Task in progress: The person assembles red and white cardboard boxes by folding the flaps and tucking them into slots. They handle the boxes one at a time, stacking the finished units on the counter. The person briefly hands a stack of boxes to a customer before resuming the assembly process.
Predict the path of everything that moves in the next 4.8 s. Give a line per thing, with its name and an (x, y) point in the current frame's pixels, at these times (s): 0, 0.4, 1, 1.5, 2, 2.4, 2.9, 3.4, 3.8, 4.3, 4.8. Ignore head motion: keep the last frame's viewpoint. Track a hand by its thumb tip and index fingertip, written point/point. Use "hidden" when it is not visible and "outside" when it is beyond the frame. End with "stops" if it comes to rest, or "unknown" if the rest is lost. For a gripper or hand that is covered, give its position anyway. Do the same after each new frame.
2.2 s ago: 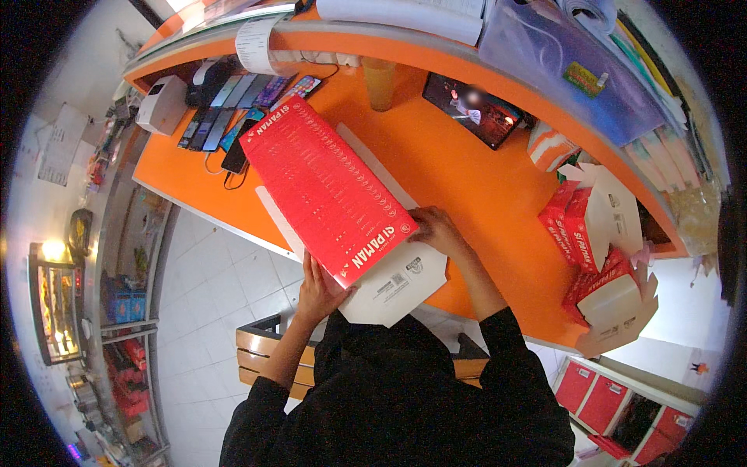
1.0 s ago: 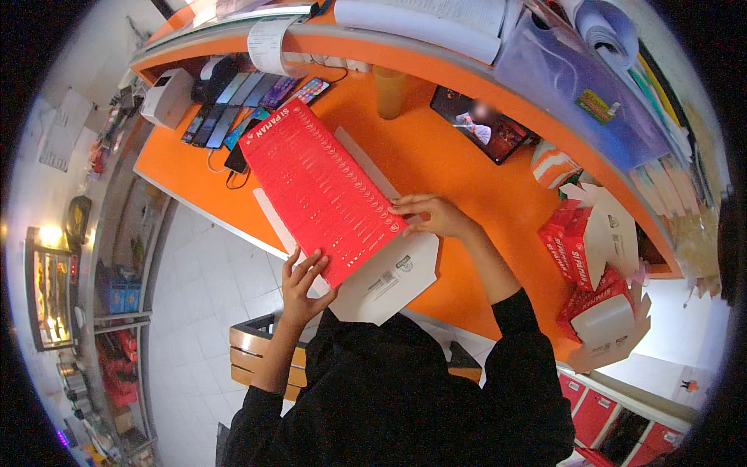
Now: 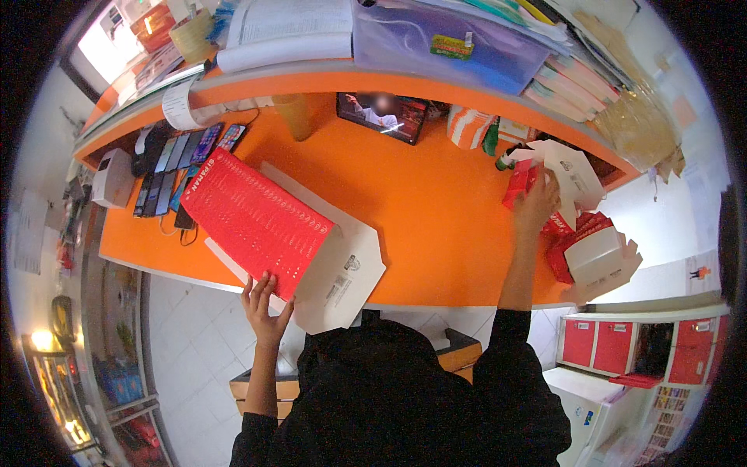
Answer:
red and white cardboard box: (553, 187) (548, 183) (373, 272) (348, 278) (336, 276) (341, 277) (338, 275) (341, 280) (334, 279) (328, 276) (328, 276)
left hand: (291, 299)/(272, 277) (290, 293)/(274, 274) (297, 298)/(275, 274) (302, 301)/(275, 275) (311, 306)/(278, 273) (298, 272)/(287, 244) unknown
right hand: (524, 193)/(542, 166) (525, 196)/(535, 182) (387, 224)/(387, 224) (365, 237)/(358, 221) (357, 238)/(347, 218) (364, 247)/(347, 222) (353, 243)/(336, 221) (360, 251)/(355, 236) (357, 253)/(345, 222) (351, 248)/(341, 228) (354, 241)/(329, 223)

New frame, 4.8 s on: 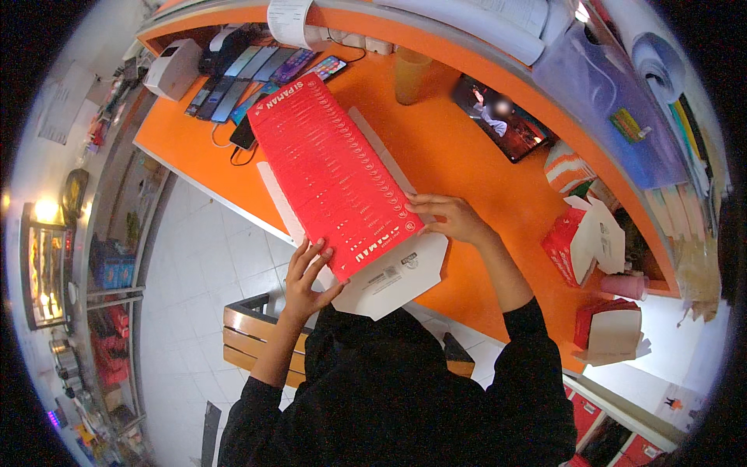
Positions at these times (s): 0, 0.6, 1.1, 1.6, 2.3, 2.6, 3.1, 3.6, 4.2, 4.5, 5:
red and white cardboard box: (582, 239) (582, 239) (582, 239) (582, 239) (532, 288) (414, 264) (407, 260) stops
left hand: (343, 281)/(330, 250) (342, 280)/(331, 253) (340, 254)/(326, 216) (346, 287)/(320, 234) (362, 280)/(336, 235) (363, 283)/(336, 235) (358, 278)/(338, 231) (357, 264)/(353, 230) stops
right hand: (423, 234)/(407, 207) (419, 227)/(407, 208) (414, 225)/(402, 204) (532, 208)/(544, 190) (518, 273)/(521, 268) (465, 258)/(476, 239) (437, 234)/(434, 205) (439, 238)/(429, 205) (433, 235)/(428, 221) (427, 237)/(426, 223) (429, 241)/(427, 224)

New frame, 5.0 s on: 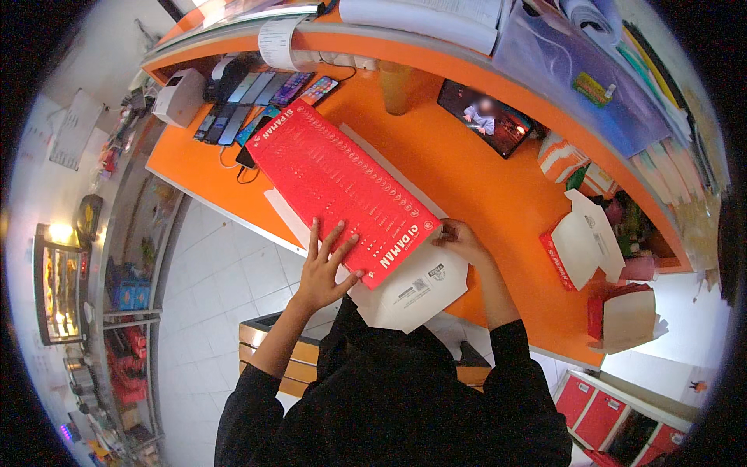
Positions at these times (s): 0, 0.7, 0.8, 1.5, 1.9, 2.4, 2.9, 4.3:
red and white cardboard box: (581, 242) (581, 242) (581, 242) (581, 242) (581, 242) (581, 242) (584, 243) (420, 271)
left hand: (363, 272)/(357, 236) (360, 275)/(348, 235) (362, 281)/(340, 237) (375, 298)/(339, 258) (364, 288)/(349, 259) (359, 284)/(344, 255) (363, 284)/(352, 252) unknown
right hand: (433, 244)/(430, 228) (426, 228)/(425, 211) (425, 229)/(424, 212) (438, 233)/(424, 194) (432, 228)/(416, 205) (422, 226)/(410, 204) (566, 276)/(573, 267) (445, 243)/(437, 217)

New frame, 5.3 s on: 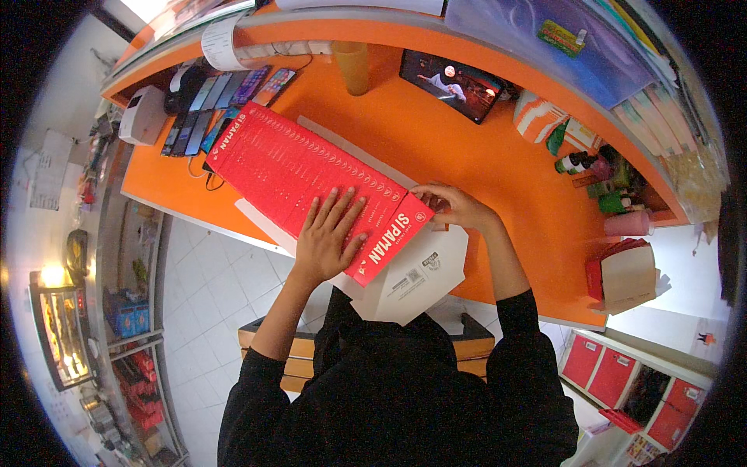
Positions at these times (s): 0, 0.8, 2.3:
red and white cardboard box: (404, 252) (401, 254) (380, 257)
right hand: (429, 224)/(411, 193) (421, 221)/(414, 203) (411, 219)/(398, 193)

